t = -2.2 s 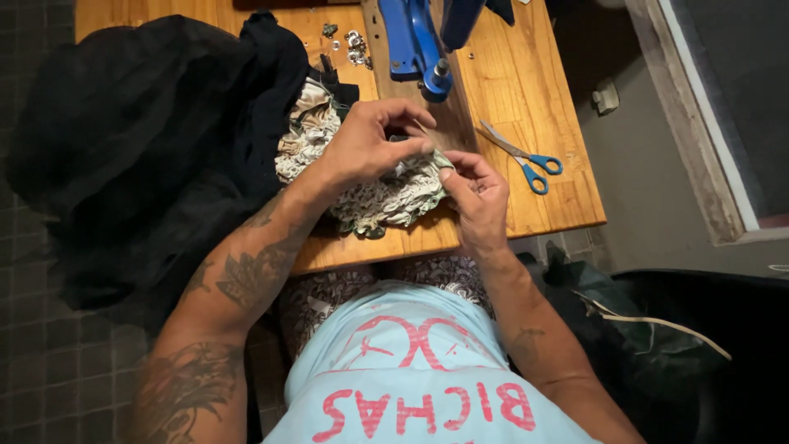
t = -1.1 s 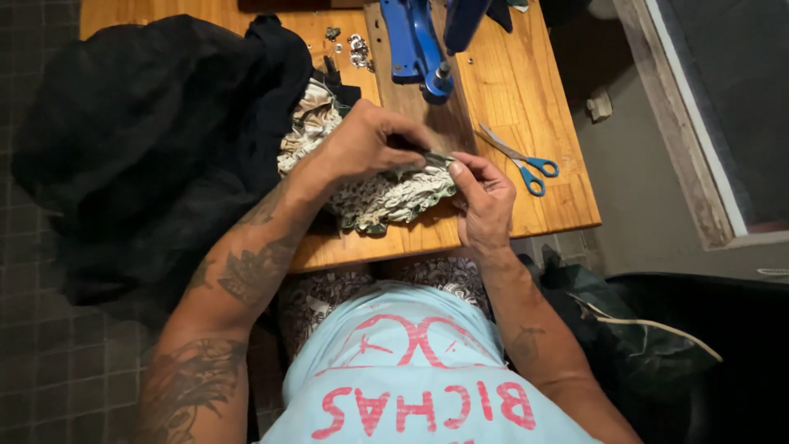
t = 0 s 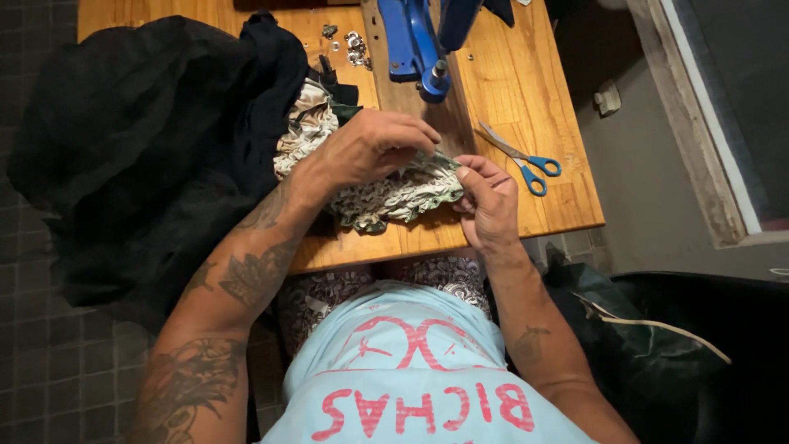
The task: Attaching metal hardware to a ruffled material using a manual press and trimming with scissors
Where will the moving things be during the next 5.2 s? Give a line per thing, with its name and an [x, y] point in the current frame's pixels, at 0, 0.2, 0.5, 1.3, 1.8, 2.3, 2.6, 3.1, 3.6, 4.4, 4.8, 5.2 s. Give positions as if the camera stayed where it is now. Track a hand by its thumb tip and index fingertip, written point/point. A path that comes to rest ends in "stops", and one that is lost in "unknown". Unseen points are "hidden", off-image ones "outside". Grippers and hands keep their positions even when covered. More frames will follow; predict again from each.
cream and green ruffled fabric: [370, 192] [369, 192] [367, 194] [368, 196] [367, 198] [369, 197] [368, 197] [364, 197] [347, 209] [341, 219] stops
small silver scissors: [449, 160] [448, 157] [448, 161] [447, 170] [444, 173] [448, 169] [457, 154] [472, 132] [485, 112] [489, 132] stops
left hand: [419, 148]/[432, 157] [418, 151]/[428, 154] [435, 160]/[433, 155] [438, 178]/[439, 169] [440, 190]/[438, 171] [438, 178]/[437, 166] [435, 171]/[434, 159] [431, 166]/[430, 155] [398, 181]/[400, 165] [397, 198]/[394, 193] [402, 203]/[406, 189] [401, 193]/[403, 180]
right hand: [458, 172]/[455, 164] [458, 170]/[456, 163] [453, 171]/[452, 162] [451, 173]/[451, 164] [451, 177]/[452, 169] [451, 180]/[453, 165] [449, 188]/[455, 163] [453, 174]/[462, 152] [494, 118]/[495, 112] [366, 50]/[367, 53] [347, 56]/[360, 63] [335, 68]/[334, 61]

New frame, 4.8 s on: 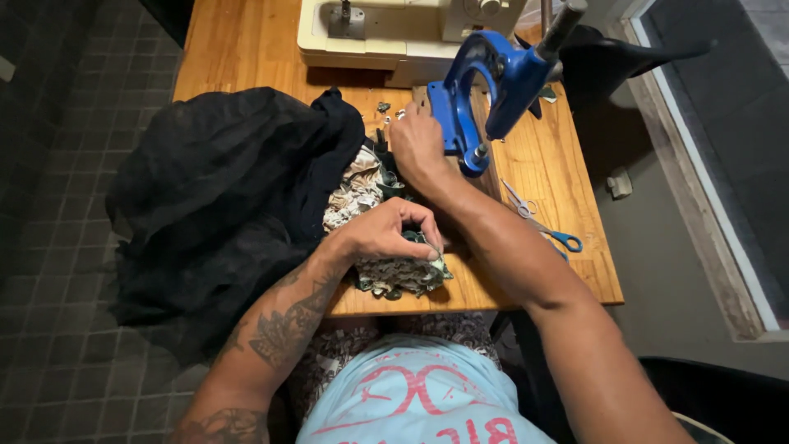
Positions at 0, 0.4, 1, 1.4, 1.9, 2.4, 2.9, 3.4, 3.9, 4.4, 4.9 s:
cream and green ruffled fabric: [383, 265] [383, 265] [387, 261] [395, 256] [399, 256] [400, 258] [399, 255] [402, 257] [398, 250] stops
small metal grommet: hidden [385, 126] [453, 204] [459, 224] [452, 221] [463, 219] [468, 228] [455, 223] hidden hidden hidden
left hand: [440, 262]/[443, 249] [439, 253]/[442, 241] [441, 239]/[441, 226] [445, 222]/[441, 209] [447, 226]/[445, 212] [447, 219]/[443, 206] [445, 209]/[440, 198] [443, 206]/[437, 196] [443, 218]/[442, 207] [450, 225]/[446, 211] [452, 224]/[447, 209]
right hand: [394, 129]/[404, 135] [385, 138]/[386, 133] [450, 204]/[450, 190] [462, 223]/[463, 215] [458, 222]/[460, 211] [467, 217]/[470, 213] [462, 225]/[466, 224] [459, 222]/[460, 219] [469, 211]/[470, 206] [455, 216]/[459, 211] [450, 214]/[453, 209]

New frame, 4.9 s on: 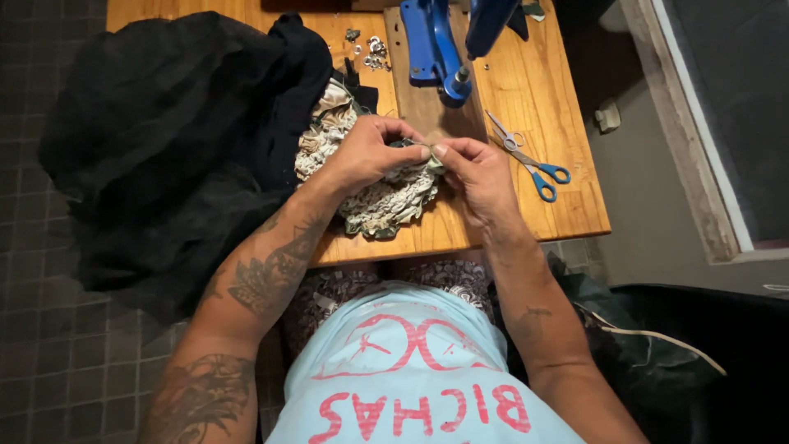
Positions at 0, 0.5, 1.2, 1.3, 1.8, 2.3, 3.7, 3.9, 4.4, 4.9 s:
cream and green ruffled fabric: [376, 195] [376, 195] [376, 195] [375, 195] [380, 201] [382, 201] [407, 131] stops
left hand: [432, 159]/[427, 142] [431, 157]/[428, 141] [430, 158]/[427, 144] [431, 159]/[428, 145] [432, 161]/[430, 147] [433, 160]/[428, 145] [465, 74]/[446, 59] [464, 69]/[444, 61] [454, 61]/[449, 54] [450, 67]/[443, 65]
right hand: [431, 149]/[434, 144] [434, 149]/[436, 142] [437, 148]/[438, 143] [436, 148]/[437, 143] [437, 158]/[436, 147] [433, 161]/[435, 150] [471, 69]/[476, 69] [470, 61]/[478, 69] [465, 59]/[478, 73] [474, 69]/[482, 78]

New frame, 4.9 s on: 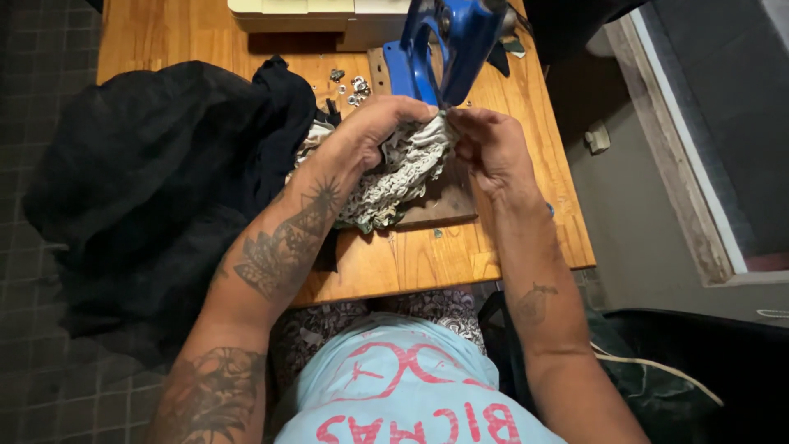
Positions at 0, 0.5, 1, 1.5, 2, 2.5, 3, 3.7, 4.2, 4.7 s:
cream and green ruffled fabric: [387, 179] [389, 183] [343, 176] [340, 178] [339, 177] [334, 174] stops
small silver scissors: [491, 174] [491, 174] [491, 174] [491, 174] [491, 174] [486, 168] [495, 153] [478, 154] [462, 149] [464, 136]
left hand: [429, 115]/[424, 111] [437, 116]/[443, 98] [444, 118]/[444, 105] [447, 119]/[446, 105] [441, 119]/[437, 110] stops
right hand: [452, 116]/[460, 125] [443, 113]/[447, 119] [449, 117]/[451, 117] [451, 124]/[452, 120] [550, 167]/[553, 158] [491, 175]/[493, 155] [488, 165]/[494, 157] [485, 177]/[478, 142] [481, 147]/[450, 142] [481, 130]/[450, 131]

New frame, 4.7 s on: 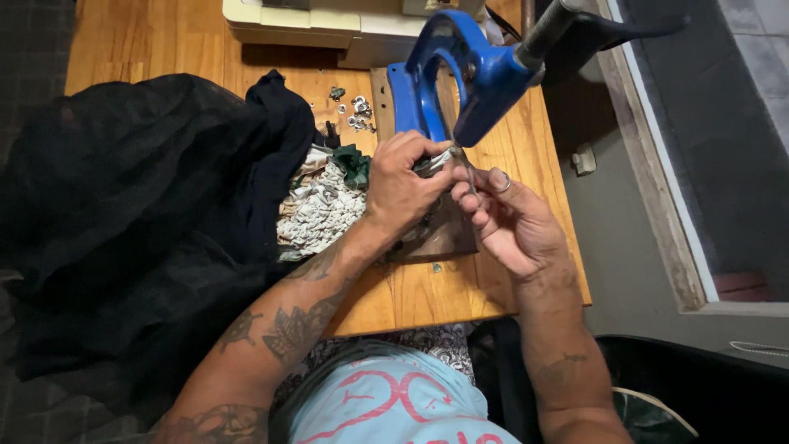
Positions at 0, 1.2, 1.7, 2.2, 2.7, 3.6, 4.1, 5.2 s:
small silver scissors: [475, 180] [473, 160] [471, 165] [471, 188] [466, 178] [465, 185] [459, 181] [465, 185]
right hand: [493, 176]/[460, 173] [490, 152]/[459, 159] [489, 160]/[463, 168] [488, 181]/[458, 183] [481, 176]/[457, 175] [472, 189]/[457, 180] [458, 192]/[453, 179] [475, 192]/[459, 185]

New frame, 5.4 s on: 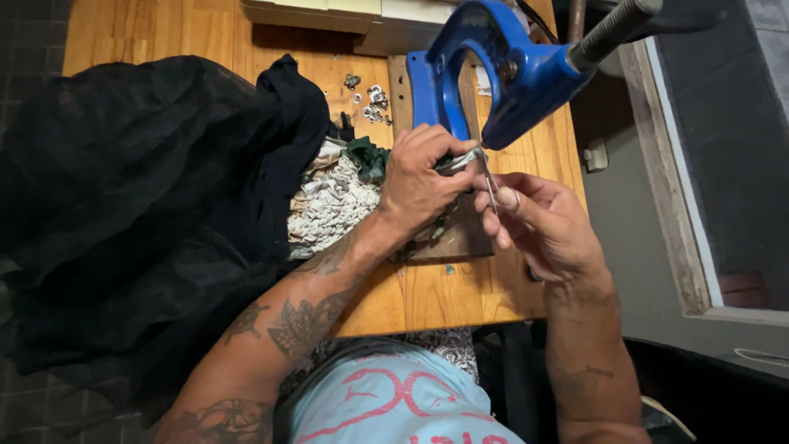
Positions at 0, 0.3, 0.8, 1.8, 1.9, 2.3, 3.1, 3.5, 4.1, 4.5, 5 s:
small silver scissors: [491, 187] [489, 186] [485, 186] [479, 181] [474, 174] [485, 196] [504, 180] [512, 208] stops
left hand: [477, 163]/[470, 154] [477, 165]/[470, 154] [476, 164]/[468, 156] [475, 162]/[464, 155] [473, 163]/[463, 155] [482, 163]/[472, 154] [480, 165]/[472, 153] [480, 163]/[473, 152] [471, 162]/[474, 150] [473, 159]/[475, 136] [473, 165]/[475, 158]
right hand: [502, 196]/[484, 187] [495, 191]/[481, 183] [483, 200]/[480, 185] [482, 194]/[473, 188] [480, 191]/[471, 186] [478, 216]/[478, 201] [506, 197]/[514, 196] [511, 160]/[510, 152] [479, 155]/[489, 162] [482, 149]/[488, 154] [483, 149]/[485, 153]

